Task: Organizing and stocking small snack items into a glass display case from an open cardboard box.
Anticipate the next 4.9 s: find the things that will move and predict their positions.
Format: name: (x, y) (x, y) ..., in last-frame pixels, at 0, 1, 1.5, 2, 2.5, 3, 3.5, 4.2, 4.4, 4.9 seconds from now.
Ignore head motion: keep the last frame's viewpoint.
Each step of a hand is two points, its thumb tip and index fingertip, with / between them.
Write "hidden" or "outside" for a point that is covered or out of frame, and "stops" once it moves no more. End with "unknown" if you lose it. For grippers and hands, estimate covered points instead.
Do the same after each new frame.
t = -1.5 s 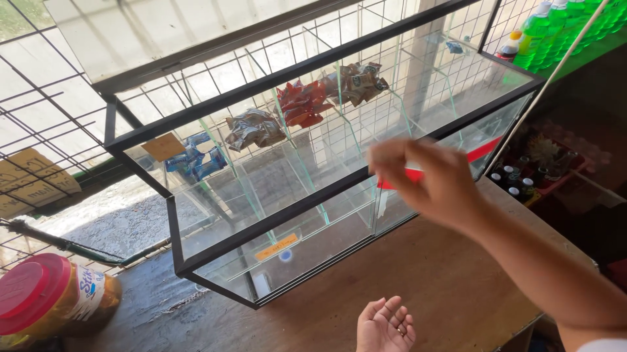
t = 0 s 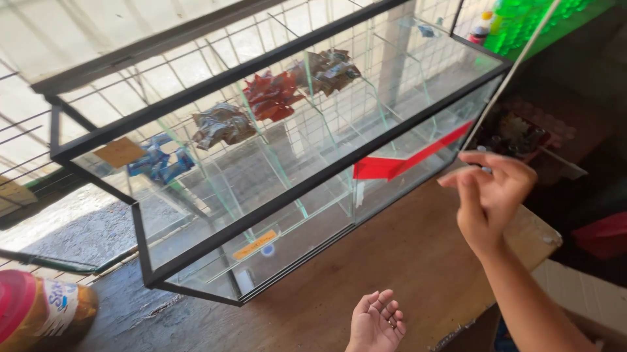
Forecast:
left hand: (377, 293)/(389, 294) outside outside outside/(506, 346) outside (526, 330)/(539, 307) (524, 335)/(536, 318) (524, 338)/(533, 330) (549, 340)/(551, 325) (518, 298)/(524, 295)
right hand: (464, 177)/(492, 161) outside outside outside outside outside outside outside outside outside

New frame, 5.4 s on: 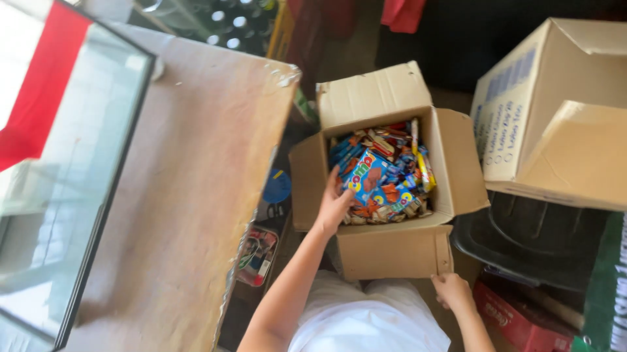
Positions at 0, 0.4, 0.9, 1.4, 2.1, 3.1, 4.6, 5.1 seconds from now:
blue Combi snack pack: (365, 176) (334, 222) (219, 300) outside (33, 260) hidden outside outside
left hand: (353, 189)/(343, 166) (332, 236)/(329, 219) (230, 296)/(229, 274) (171, 337)/(169, 321) (44, 255)/(35, 250) (34, 215)/(30, 210) (65, 252)/(55, 254) (174, 255)/(170, 254)
right hand: (431, 272)/(435, 283) (386, 240)/(383, 233) (264, 280)/(260, 270) (191, 316)/(188, 305) (193, 292)/(192, 287) (201, 291)/(200, 288) (207, 285)/(207, 283) (280, 254)/(283, 255)

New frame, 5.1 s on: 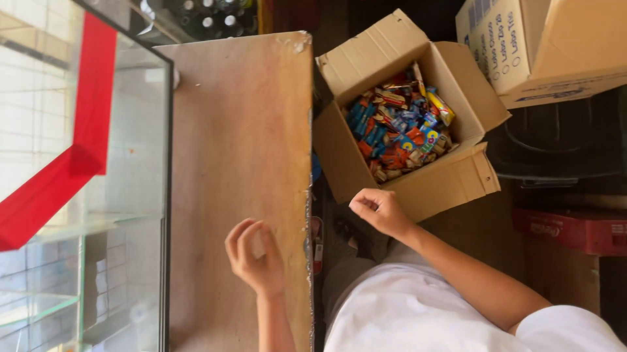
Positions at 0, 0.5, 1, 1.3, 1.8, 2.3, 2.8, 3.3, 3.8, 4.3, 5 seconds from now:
blue Combi snack pack: hidden hidden hidden hidden (379, 105) (384, 139) (288, 205) (140, 282) (95, 251) (82, 250) (65, 261)
left hand: (259, 226)/(255, 224) (398, 215)/(397, 207) (401, 230)/(394, 225) (399, 239)/(391, 234) (401, 223)/(389, 214) (392, 185)/(359, 173) (300, 223)/(289, 214) (148, 291)/(139, 292) (107, 264)/(93, 267) (92, 263)/(73, 275) (177, 266)/(152, 272)
right hand: (353, 206)/(354, 208) (382, 137)/(384, 137) (371, 112)/(356, 114) (374, 112)/(358, 113) (386, 96)/(382, 89) (406, 119)/(399, 112) (363, 164)/(351, 160) (323, 212)/(317, 210) (297, 239)/(295, 235) (294, 238)/(292, 236) (296, 229)/(292, 224)

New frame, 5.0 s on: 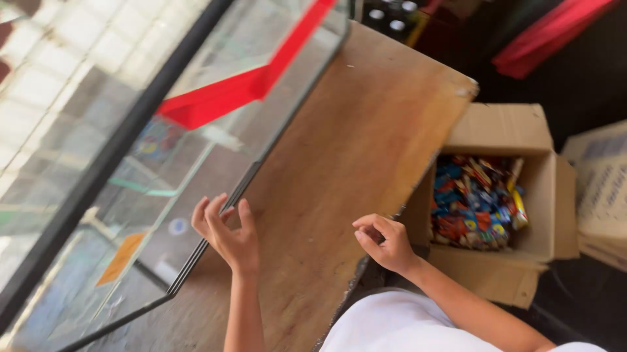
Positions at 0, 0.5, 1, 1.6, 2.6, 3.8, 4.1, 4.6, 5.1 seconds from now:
blue Combi snack pack: hidden (436, 161) (436, 161) (435, 157) (452, 185) (166, 171) (162, 138) stops
left hand: (242, 201)/(223, 194) (377, 245)/(377, 237) (395, 266)/(392, 256) (396, 271)/(393, 263) (419, 250)/(403, 224) (174, 196)/(163, 194) (160, 166)/(155, 167) (156, 160)/(130, 158) (157, 157)/(119, 161)
right hand: (360, 231)/(359, 224) (444, 188)/(443, 185) (440, 166)/(441, 158) (444, 161)/(438, 151) (483, 175)/(475, 172) (344, 233)/(338, 227) stops

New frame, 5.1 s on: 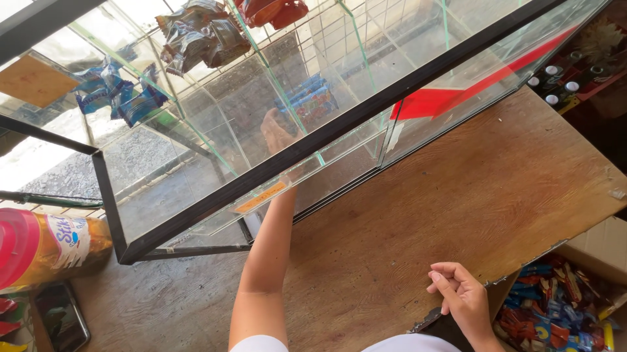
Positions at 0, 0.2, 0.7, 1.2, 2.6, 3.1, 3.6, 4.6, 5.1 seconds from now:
blue Combi snack pack: hidden hidden hidden (516, 248) (516, 248) (516, 248) (531, 243) (550, 293) (368, 198)
left hand: (303, 121)/(273, 110) (304, 131)/(273, 114) (339, 172)/(321, 154) (448, 262)/(454, 251) (473, 325)/(476, 311) (470, 327)/(471, 314) (468, 324)/(469, 310) (518, 318)/(500, 287) (357, 211)/(352, 204)
right hand: (436, 275)/(433, 268) (436, 273)/(432, 265) (439, 271)/(435, 266) (529, 264)/(527, 262) (526, 252)/(521, 243) (521, 253)/(514, 240) (531, 240)/(530, 235) (553, 292)/(542, 284) (456, 273)/(445, 262)

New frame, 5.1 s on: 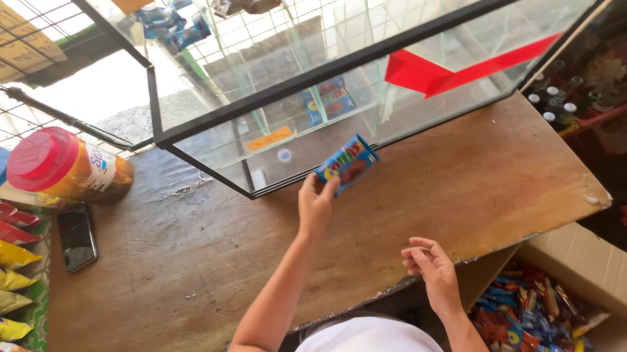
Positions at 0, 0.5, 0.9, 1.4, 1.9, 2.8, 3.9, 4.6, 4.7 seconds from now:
blue Combi snack pack: (346, 164) (329, 112) (328, 104) (332, 105) (330, 102) (330, 98) (309, 83) stops
left hand: (338, 179)/(335, 175) (315, 119)/(306, 119) (316, 114)/(299, 100) (322, 116)/(301, 104) (326, 114)/(312, 102) (324, 105)/(300, 83) (388, 174)/(386, 160) (464, 298)/(471, 289) (458, 300)/(463, 290)
right hand: (418, 250)/(411, 241) (409, 252)/(407, 245) (412, 250)/(411, 244) (412, 247)/(409, 243) (411, 246)/(409, 243) (418, 252)/(414, 250) (466, 264)/(459, 262) (490, 269)/(495, 263) (492, 269)/(492, 258)

